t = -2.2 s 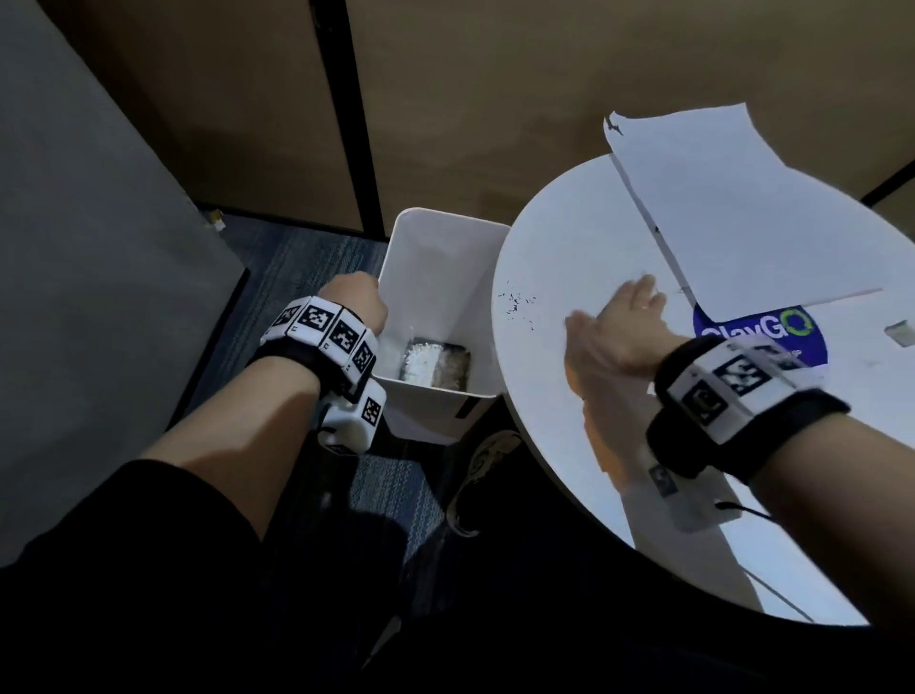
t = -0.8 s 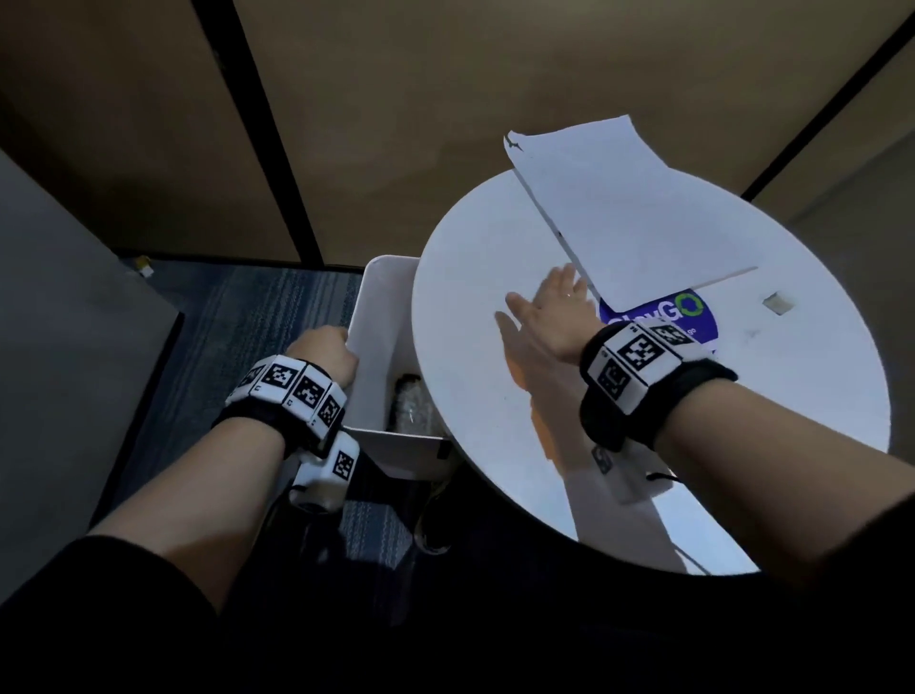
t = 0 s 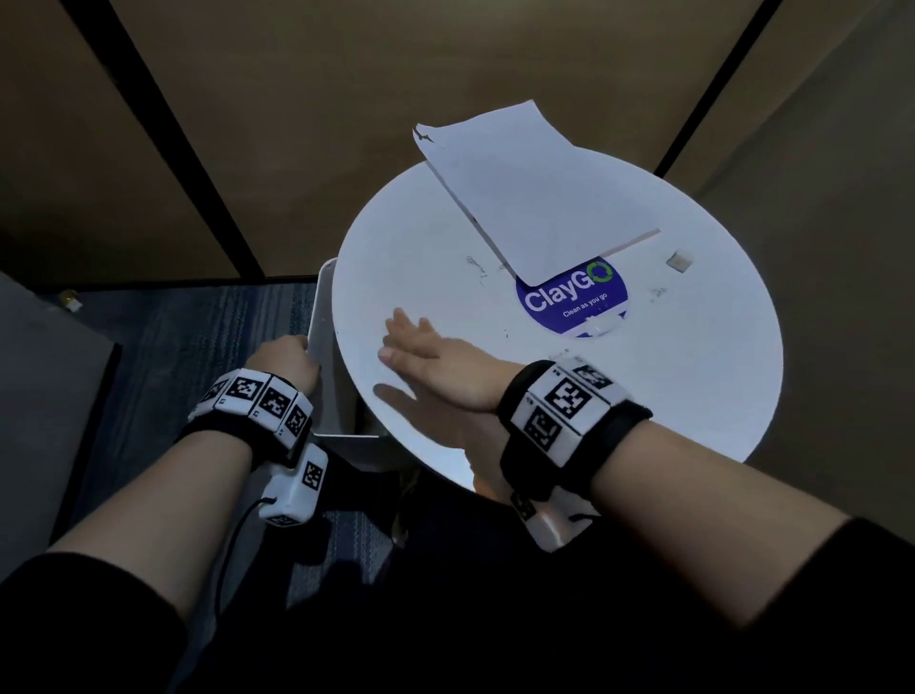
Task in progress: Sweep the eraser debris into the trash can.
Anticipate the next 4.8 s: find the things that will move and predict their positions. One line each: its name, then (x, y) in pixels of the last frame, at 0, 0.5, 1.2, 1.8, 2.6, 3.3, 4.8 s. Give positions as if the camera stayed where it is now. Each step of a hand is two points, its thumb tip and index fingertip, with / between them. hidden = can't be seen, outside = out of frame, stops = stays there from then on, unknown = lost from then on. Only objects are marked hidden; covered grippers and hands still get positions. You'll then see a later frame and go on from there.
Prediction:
white trash can: (343, 375) (351, 405) (345, 413) (355, 415) (358, 421) (339, 428) (333, 382)
white sheet of paper: (526, 193) (526, 193) (526, 193) (526, 193) (526, 193) (526, 193) (473, 185)
left hand: (312, 357)/(311, 362) (326, 368)/(321, 376) (309, 378)/(306, 383) (307, 382)/(308, 381) (305, 402)/(309, 400) (285, 426)/(286, 421) (292, 385)/(294, 383)
right hand: (379, 359)/(386, 327) (608, 358)/(651, 322) (400, 344)/(428, 306) (425, 365)/(455, 323) (411, 451)/(436, 370) (322, 473)/(346, 395) (472, 248)/(467, 259)

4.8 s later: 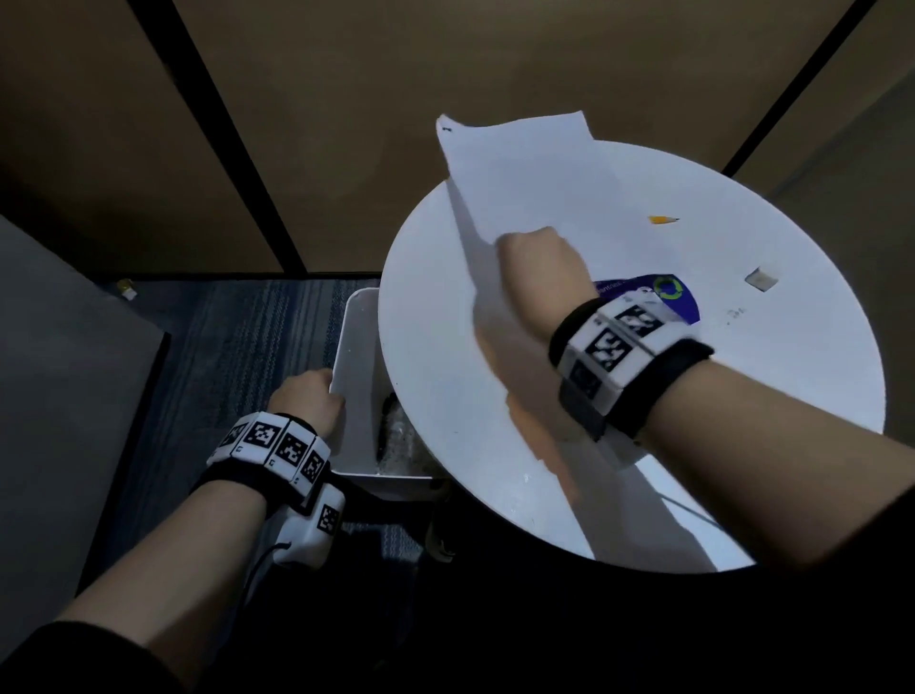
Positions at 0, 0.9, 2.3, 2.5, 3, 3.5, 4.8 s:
white trash can: (375, 393) (372, 384) (339, 411) (338, 403) (346, 390) (356, 380) (357, 360)
white sheet of paper: (536, 193) (487, 235) (487, 235) (487, 235) (487, 235) (487, 235) (504, 288)
left hand: (334, 395)/(335, 392) (329, 385)/(330, 382) (293, 412)/(298, 406) (294, 407)/(300, 401) (290, 402)/(295, 400) (307, 401)/(315, 397) (416, 283)/(396, 243)
right hand: (534, 264)/(526, 274) (617, 268)/(621, 256) (333, 418)/(358, 367) (328, 420)/(352, 387) (411, 348)/(402, 345) (405, 349)/(401, 353) (609, 388)/(607, 366)

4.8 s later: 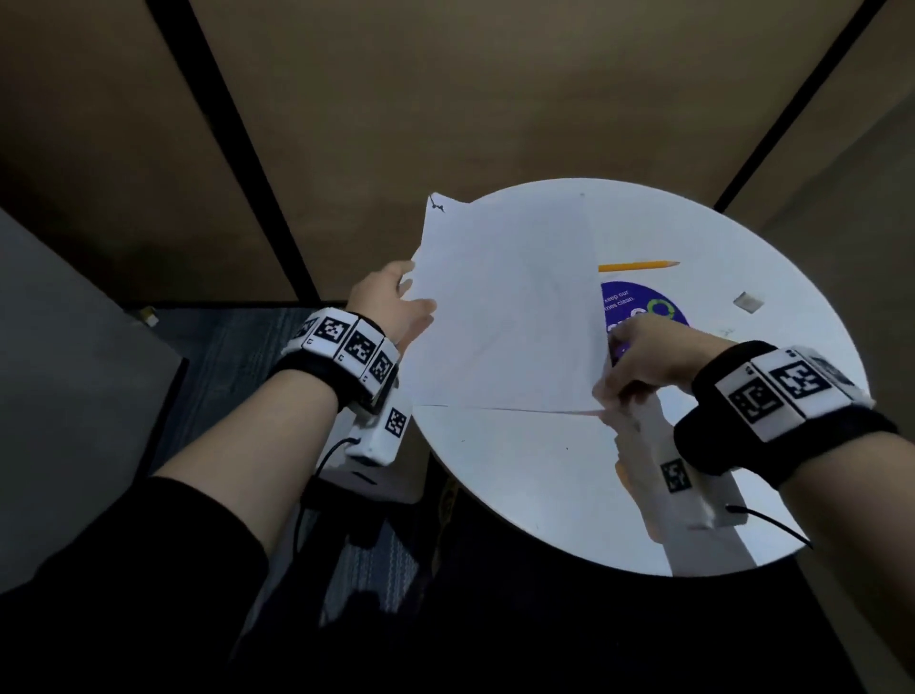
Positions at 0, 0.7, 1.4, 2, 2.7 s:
white sheet of paper: (508, 308) (521, 324) (589, 364) (594, 368) (616, 359)
yellow pencil: (635, 266) (623, 282) (629, 212) (611, 238) (633, 235)
left hand: (426, 303)/(409, 268) (441, 335)/(402, 303) (546, 400)/(522, 340) (561, 390)/(536, 348) (559, 371)/(539, 322)
right hand: (607, 399)/(605, 379) (647, 280)/(646, 281) (695, 216)/(673, 218) (666, 243)/(664, 229) (739, 302)/(731, 300)

